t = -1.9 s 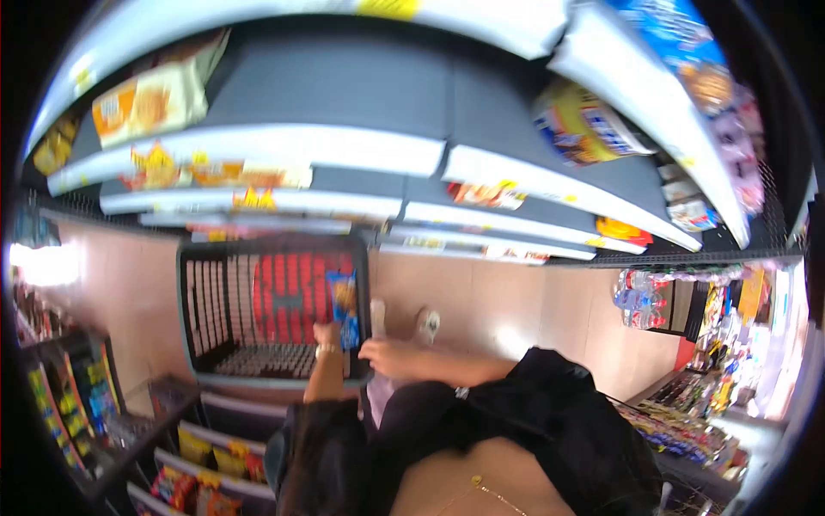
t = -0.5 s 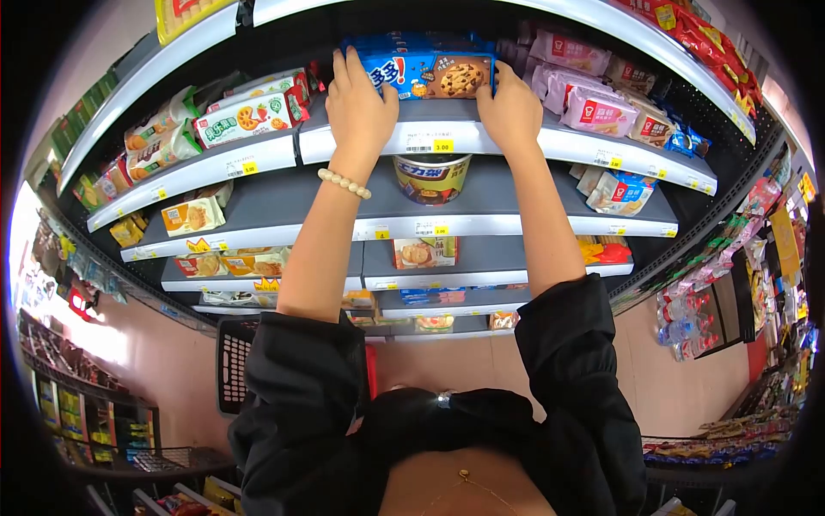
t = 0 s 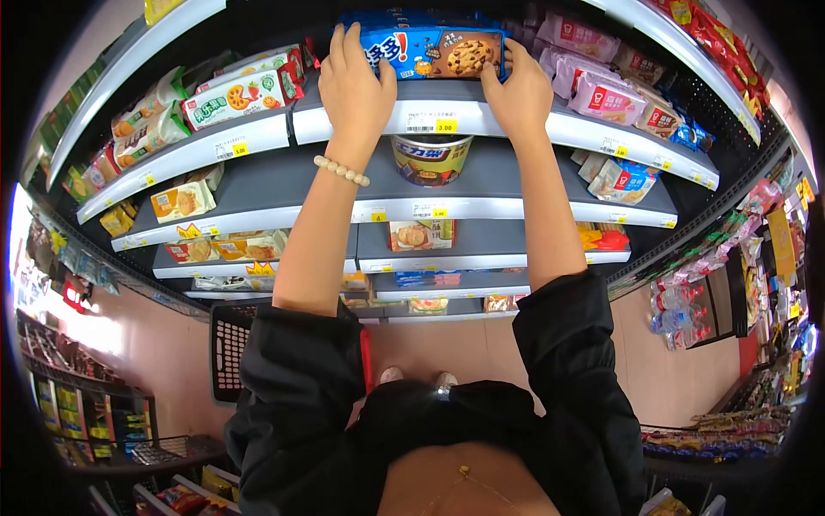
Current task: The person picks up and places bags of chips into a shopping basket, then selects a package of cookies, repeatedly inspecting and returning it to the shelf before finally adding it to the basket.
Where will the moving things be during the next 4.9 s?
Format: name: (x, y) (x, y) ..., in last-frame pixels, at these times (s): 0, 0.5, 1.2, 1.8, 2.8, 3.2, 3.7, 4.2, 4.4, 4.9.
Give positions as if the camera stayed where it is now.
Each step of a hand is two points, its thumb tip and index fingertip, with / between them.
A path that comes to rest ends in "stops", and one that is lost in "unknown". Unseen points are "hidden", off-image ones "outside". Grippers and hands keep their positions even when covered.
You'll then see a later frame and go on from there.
blue chocolate chip cookie pack: (432, 53) (435, 54) (435, 162) (397, 254) (371, 281) (336, 298) (289, 358) (332, 359) (337, 356) (353, 365)
left hand: (381, 60)/(355, 27) (369, 60)/(355, 27) (315, 190)/(306, 151) (299, 275)/(291, 250) (302, 300)/(295, 290) (285, 320)/(279, 316) (277, 383)/(271, 378) (333, 382)/(330, 378) (343, 389)/(341, 382) (352, 391)/(352, 395)
right hand: (489, 64)/(507, 41) (501, 61)/(513, 49) (530, 197)/(547, 172) (485, 253)/(495, 227) (429, 272)/(436, 241) (388, 282)/(390, 258) (343, 355)/(336, 345) (356, 406)/(344, 403) (358, 402)/(348, 402) (360, 398)/(349, 396)

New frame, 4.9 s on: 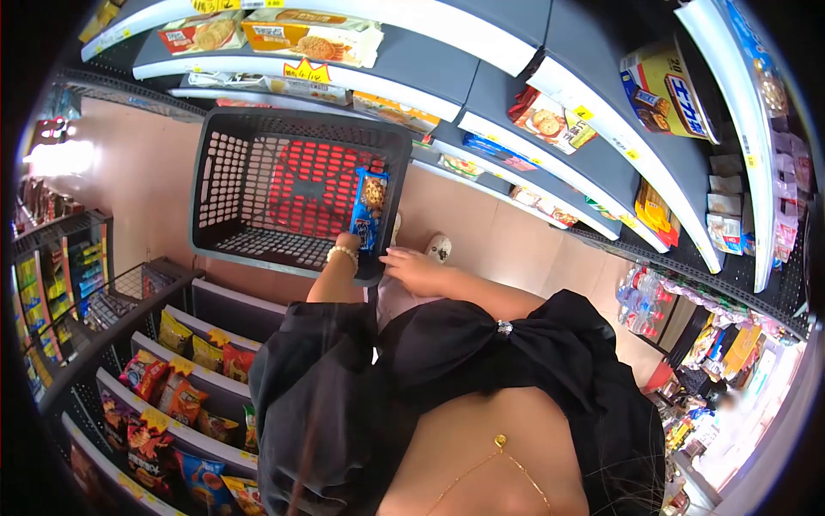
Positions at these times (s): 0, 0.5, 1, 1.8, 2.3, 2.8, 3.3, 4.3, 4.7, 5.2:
blue chocolate chip cookie pack: hidden hidden hidden hidden (704, 260) (660, 270) (617, 252) (353, 209) (360, 208) (367, 202)
left hand: (358, 239)/(355, 243) (398, 166)/(398, 154) unknown
right hand: (402, 281)/(386, 273) (540, 198)/(542, 167) unknown

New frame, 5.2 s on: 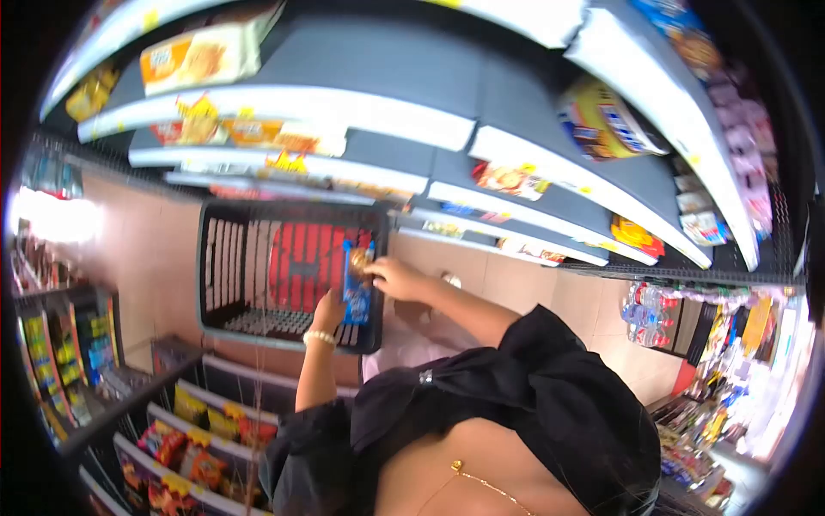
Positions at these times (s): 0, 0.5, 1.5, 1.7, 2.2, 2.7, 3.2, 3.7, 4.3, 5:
blue chocolate chip cookie pack: (357, 277) (362, 296) (362, 296) (362, 296) (362, 296) (362, 296) (362, 296) hidden hidden hidden
blue chocolate chip cookie pack: (675, 31) (675, 31) (686, 31) (713, 45) (723, 253) (645, 275) (408, 315) (343, 294) (352, 288) (384, 309)
left hand: (346, 299)/(341, 293) (609, 166)/(632, 141) outside outside (662, 217)/(681, 181) (534, 275)/(522, 251) (335, 339)/(297, 340) (332, 320)/(316, 317) (357, 319)/(351, 320) (443, 234)/(444, 218)
right hand: (376, 282)/(366, 270) (750, 168)/(754, 133) (726, 75)/(731, 64) (748, 90)/(759, 84) (720, 254)/(748, 245) (658, 258)/(694, 229) (463, 251)/(495, 196) (349, 252)/(338, 231) (359, 265)/(356, 251) (484, 253)/(466, 224)

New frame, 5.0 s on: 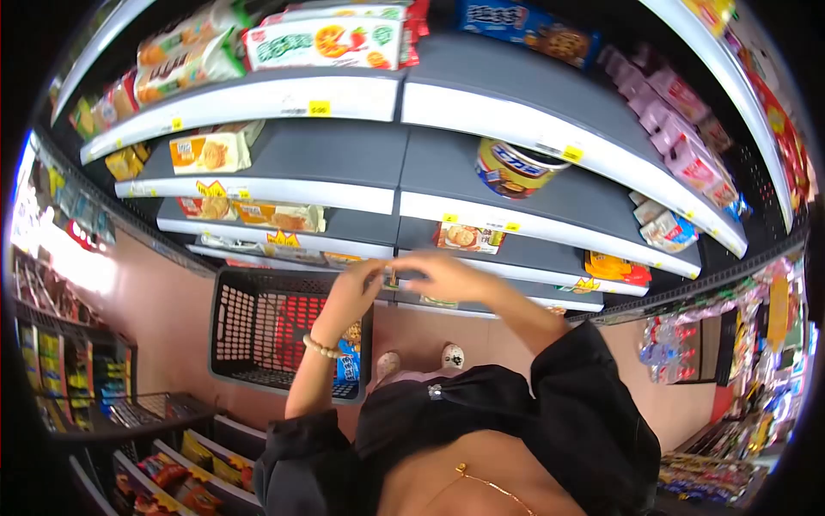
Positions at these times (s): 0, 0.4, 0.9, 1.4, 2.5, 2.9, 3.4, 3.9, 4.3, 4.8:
blue chocolate chip cookie pack: (528, 31) (528, 31) (526, 26) (522, 25) (526, 33) (529, 38) (539, 36) (612, 153) (511, 254) (429, 281)
left hand: (380, 279)/(381, 267) (549, 18)/outside (492, 25)/outside (480, 32)/outside (485, 33)/(449, 5) (492, 35)/(453, 2) (505, 30)/(470, 7) (557, 135)/(527, 100) (447, 261)/(418, 244) (376, 302)/(355, 295)
right hand: (410, 290)/(394, 268) (583, 52)/(599, 23) (564, 65)/(586, 30) (570, 60)/(588, 34) (582, 56)/(600, 41) (569, 60)/(594, 52) (583, 55)/(609, 46) (667, 189)/(685, 179) (571, 263)/(592, 246) (479, 271)/(497, 247)

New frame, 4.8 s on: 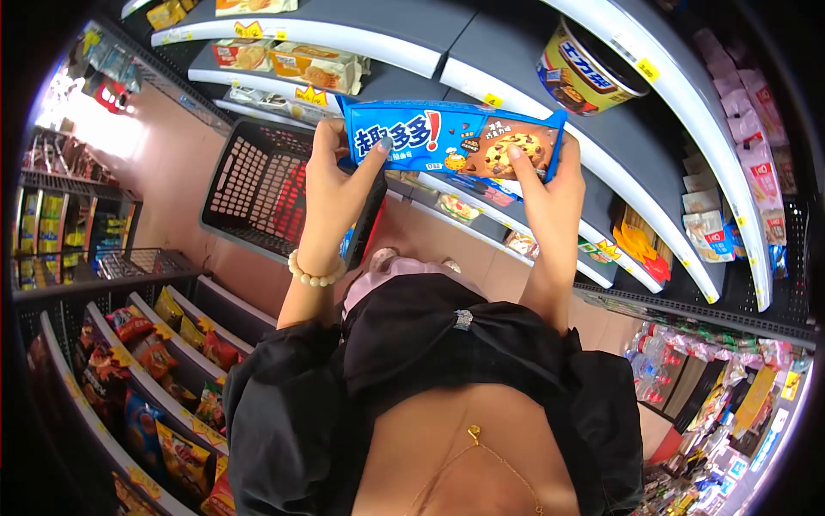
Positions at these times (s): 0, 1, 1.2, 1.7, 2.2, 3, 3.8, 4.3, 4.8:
blue chocolate chip cookie pack: (451, 142) (335, 215) (341, 217) stops
left hand: (382, 144)/(361, 134) (324, 240)/(314, 242) (333, 241)/(320, 242) (337, 245)/(326, 245) (325, 227)/(317, 224) outside outside outside unknown
right hand: (513, 148)/(540, 135) (346, 183)/(346, 172) (351, 187)/(353, 178) (351, 198)/(351, 180) (380, 211)/(378, 200) (714, 32)/(713, 20) (654, 4)/outside (681, 9)/(684, 15) unknown

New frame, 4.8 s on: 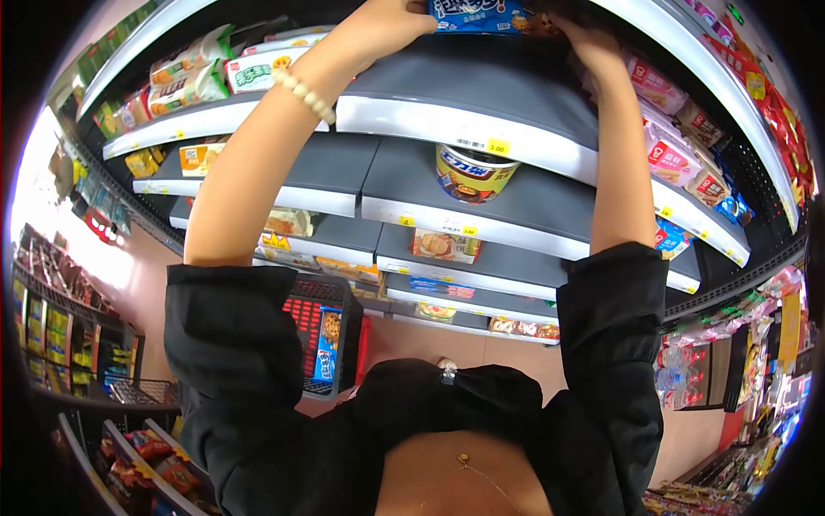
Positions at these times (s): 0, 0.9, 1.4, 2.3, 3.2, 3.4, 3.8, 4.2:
blue chocolate chip cookie pack: (492, 15) (285, 306) (318, 347) (322, 347) (312, 270) (336, 206) (483, 74) (484, 76)
left hand: (432, 23)/(434, 10) (265, 357)/(254, 348) (314, 375)/(316, 375) (323, 374)/(321, 375) (285, 312)/(264, 292) (275, 248)/(244, 216) (412, 88)/(383, 42) (417, 89)/(393, 45)
right hand: (559, 9)/outside (315, 276)/(314, 252) (326, 325)/(327, 304) (331, 341)/(328, 312) (350, 275)/(363, 244) (394, 245)/(427, 201) (548, 124)/(588, 97) (538, 128)/(572, 100)

